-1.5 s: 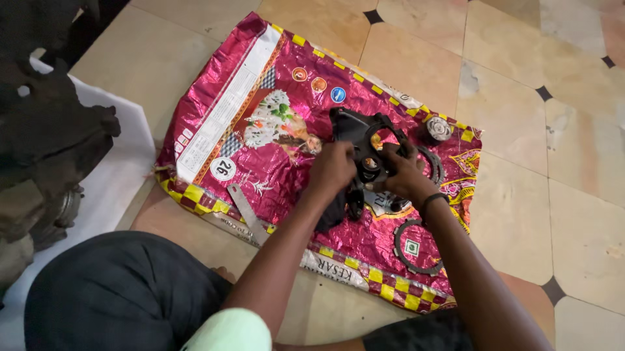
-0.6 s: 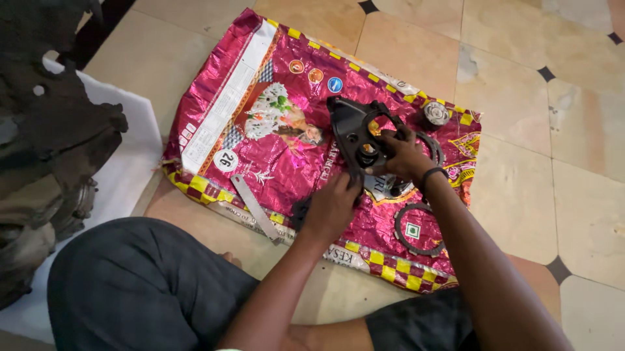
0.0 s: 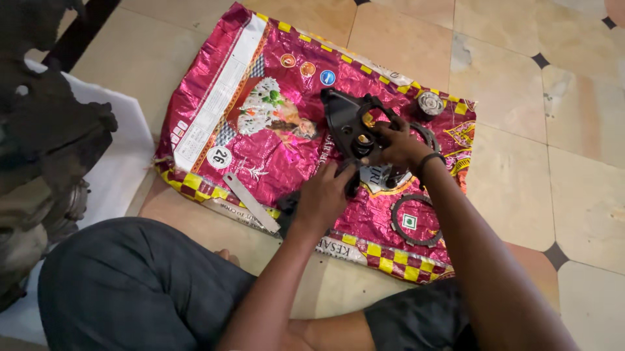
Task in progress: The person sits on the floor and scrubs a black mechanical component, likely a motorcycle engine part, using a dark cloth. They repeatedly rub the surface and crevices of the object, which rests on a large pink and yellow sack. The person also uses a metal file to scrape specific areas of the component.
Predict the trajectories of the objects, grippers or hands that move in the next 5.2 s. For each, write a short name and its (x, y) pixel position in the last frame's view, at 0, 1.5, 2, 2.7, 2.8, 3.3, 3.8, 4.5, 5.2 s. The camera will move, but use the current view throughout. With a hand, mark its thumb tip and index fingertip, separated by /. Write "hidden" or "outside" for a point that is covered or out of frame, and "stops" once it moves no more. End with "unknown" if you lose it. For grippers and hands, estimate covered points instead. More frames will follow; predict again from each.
dark cloth: (291, 210) (318, 202) (321, 198) (329, 212) (322, 217) (326, 205) (325, 213) (324, 209) (319, 205)
left hand: (341, 188)/(352, 167) (353, 170)/(346, 150) (352, 154)/(350, 156) (350, 172)/(339, 176) (341, 174)/(331, 176) (356, 159)/(347, 156) (341, 175)/(337, 167) (350, 169)/(341, 167) (361, 159)/(349, 157)
right hand: (365, 165)/(372, 129) (371, 156)/(377, 123) (374, 159)/(373, 129) (374, 155)/(373, 124) stops

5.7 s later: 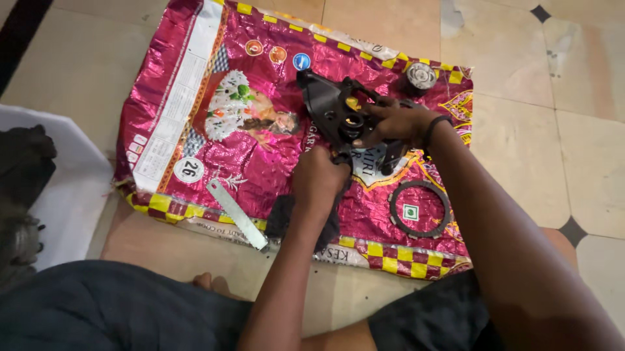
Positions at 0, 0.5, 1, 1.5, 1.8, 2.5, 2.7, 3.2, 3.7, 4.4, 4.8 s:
dark cloth: (299, 214) (318, 200) (303, 185) (293, 188) (282, 192) (291, 189) (283, 189) (284, 190) (292, 192) (308, 196) (294, 188)
left hand: (342, 163)/(330, 164) (303, 135)/(294, 121) (362, 176)/(366, 156) (350, 183)/(352, 163) (342, 172)/(341, 169) (349, 190)/(349, 165) (346, 187)/(353, 173) (352, 186)/(362, 175) (355, 191)/(355, 176) (314, 151)/(309, 143) (353, 198)/(356, 177)

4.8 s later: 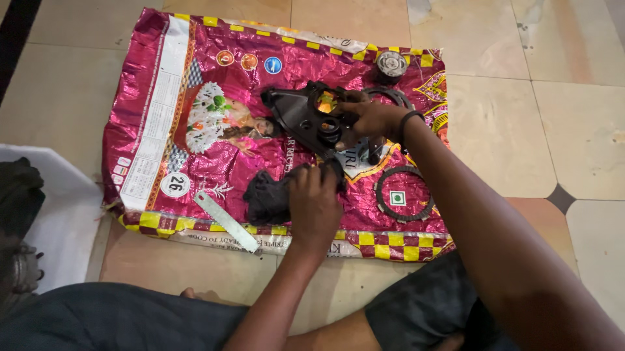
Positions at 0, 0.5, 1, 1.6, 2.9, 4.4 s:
dark cloth: (273, 195) (269, 192) (272, 197) (279, 200) (259, 202) (257, 200)
left hand: (333, 197)/(332, 176) (329, 178)/(334, 167) (328, 203)/(337, 192) (342, 189)/(337, 178) (305, 169)/(304, 166) (281, 160)/(266, 157)
right hand: (344, 151)/(333, 113) (342, 151)/(331, 113) (342, 149)/(330, 111) (340, 150)/(333, 112) (333, 141)/(327, 105) (333, 139)/(332, 104)

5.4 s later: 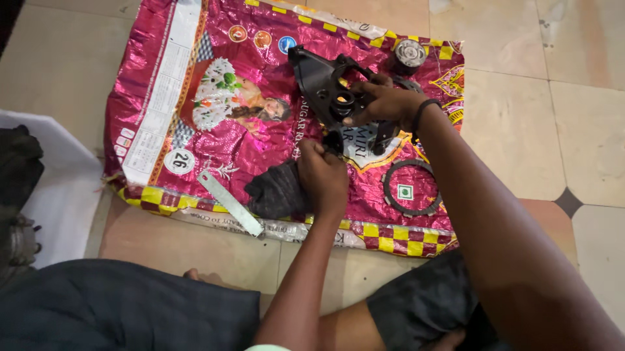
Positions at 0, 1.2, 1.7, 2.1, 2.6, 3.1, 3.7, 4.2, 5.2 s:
black engine cover: (336, 94) (336, 85) (334, 85) (332, 90) (334, 94) (329, 122) (327, 136) (323, 139) (320, 135)
dark cloth: (279, 189) (269, 181) (274, 189) (283, 152) (283, 150) (259, 154) (257, 137) (268, 122) (250, 158)
left hand: (326, 156)/(319, 150) (312, 136)/(300, 137) (325, 161)/(317, 154) (317, 130)/(291, 116) (296, 168)/(317, 136) (260, 124)/(256, 113) (310, 157)/(315, 146) (286, 152)/(300, 134) (298, 163)/(304, 156)
right hand: (348, 128)/(350, 93) (344, 123)/(349, 89) (341, 121)/(351, 86) (341, 124)/(348, 91) (343, 130)/(350, 92) (359, 157)/(345, 118) (329, 186)/(342, 133) (328, 190)/(343, 132) (324, 185)/(338, 134)

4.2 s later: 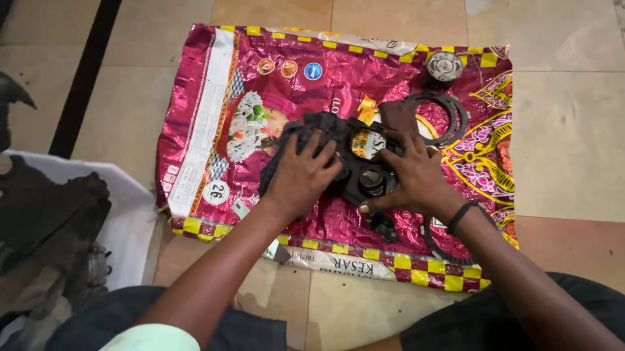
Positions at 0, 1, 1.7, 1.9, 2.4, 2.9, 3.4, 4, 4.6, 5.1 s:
dark cloth: (305, 151) (289, 188) (292, 204) (282, 196) (297, 204) (288, 205) (275, 196) (273, 203) (293, 209) (306, 220)
left hand: (323, 178)/(335, 160) (334, 189)/(340, 181) (343, 210)/(350, 201) (326, 206)/(335, 193) (279, 188)/(276, 178) (347, 182)/(341, 175) (330, 179)/(332, 170) (339, 189)/(340, 177) (351, 174)/(353, 168) (304, 161)/(300, 163)
right hand: (366, 214)/(381, 153) (362, 209)/(376, 156) (363, 213)/(378, 156) (364, 214)/(378, 155) (365, 216)/(378, 156) (369, 210)/(380, 154) (366, 212)/(381, 151) (367, 212)/(380, 144) (366, 209)/(383, 130) (364, 212)/(380, 140)

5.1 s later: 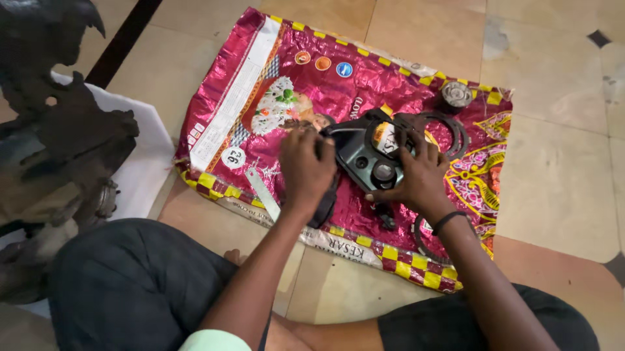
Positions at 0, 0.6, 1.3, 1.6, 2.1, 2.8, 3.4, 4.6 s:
dark cloth: (320, 193) (313, 181) (335, 229) stops
flat metal file blade: (265, 195) (265, 195) (265, 195) (274, 199) (286, 184) (339, 194) (350, 196) hidden
left hand: (328, 143)/(322, 145) (356, 175)/(361, 162) (335, 195)/(331, 189) (276, 214)/(298, 204) (279, 185)/(285, 179) (353, 165)/(348, 171) (355, 167)/(354, 171) (354, 161)/(352, 163)
right hand: (368, 203)/(396, 142) (372, 200)/(397, 154) (368, 202)/(394, 154) (369, 203)/(395, 155) (372, 204)/(396, 155) (370, 202)/(394, 155) (371, 198)/(394, 154) (370, 198)/(394, 150)

